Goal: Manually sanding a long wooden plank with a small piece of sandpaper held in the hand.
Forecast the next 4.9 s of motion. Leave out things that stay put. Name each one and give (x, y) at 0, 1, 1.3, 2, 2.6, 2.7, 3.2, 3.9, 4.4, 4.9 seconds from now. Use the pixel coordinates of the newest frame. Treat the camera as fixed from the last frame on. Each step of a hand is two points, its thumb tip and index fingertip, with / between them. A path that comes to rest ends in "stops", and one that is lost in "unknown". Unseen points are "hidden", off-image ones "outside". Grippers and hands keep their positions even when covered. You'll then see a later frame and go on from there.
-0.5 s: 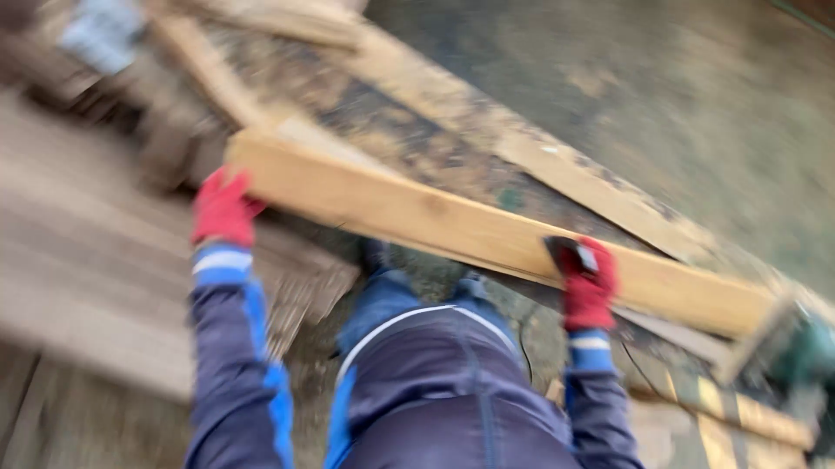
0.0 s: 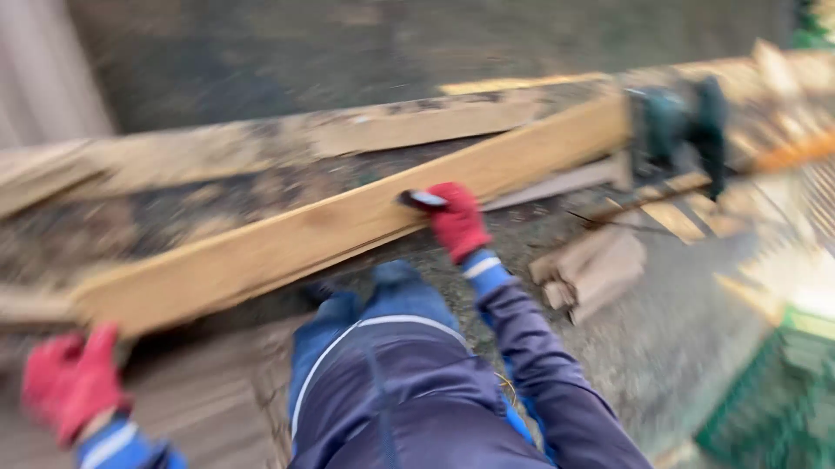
long light wooden plank: (365, 218) (323, 231) (309, 235) (325, 225) (335, 225) (338, 223) (341, 220) (329, 226) (314, 231) (310, 233)
small folded sandpaper: (421, 201) (195, 308) (158, 322) (204, 284) (285, 262) (233, 289) (265, 268) (161, 314) (132, 325) (108, 336)
left hand: (119, 329)/(92, 339) (125, 311)/(81, 311) (124, 310)/(82, 309) (109, 309)/(79, 306) (115, 310)/(82, 307) (116, 309)/(83, 306) (116, 308)/(81, 305) (119, 314)/(74, 314) (115, 312)/(81, 316) (104, 311)/(85, 312)
right hand: (419, 202)/(428, 194) (190, 319)/(198, 308) (154, 333)/(158, 325) (200, 290)/(215, 283) (272, 267)/(287, 266) (212, 300)/(230, 296) (252, 278)/(269, 275) (175, 307)/(173, 306) (135, 324)/(141, 321) (112, 335)/(116, 328)

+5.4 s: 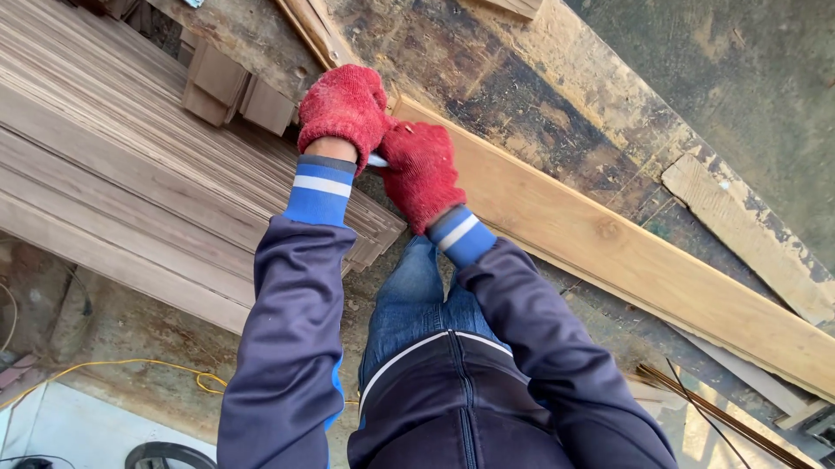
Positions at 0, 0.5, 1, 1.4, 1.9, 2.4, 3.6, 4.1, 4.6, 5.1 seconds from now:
long light wooden plank: (618, 254) (619, 256) (629, 261) (623, 260) (629, 257) (621, 259) (622, 256) (622, 260) (654, 275) (640, 268)
small folded sandpaper: (377, 160) (486, 217) (560, 242) (532, 226) (642, 290) (526, 221) (488, 235) (655, 311) (666, 306) (734, 329)
left hand: (393, 129)/(382, 119) (395, 136)/(379, 120) (394, 133)/(379, 121) (390, 133)/(374, 121) (439, 174)/(384, 102) (434, 175)/(387, 107) (434, 171)/(387, 106) (440, 175)/(388, 108) (540, 224)/(517, 140) (526, 217)/(511, 135)
right hand: (370, 158)/(377, 153) (468, 213)/(485, 217) (547, 239)/(560, 244) (523, 227)/(539, 231) (630, 288)/(637, 287) (511, 214)/(537, 223) (511, 241)/(509, 236) (648, 303)/(656, 321) (653, 299)/(665, 312) (716, 320)/(728, 333)

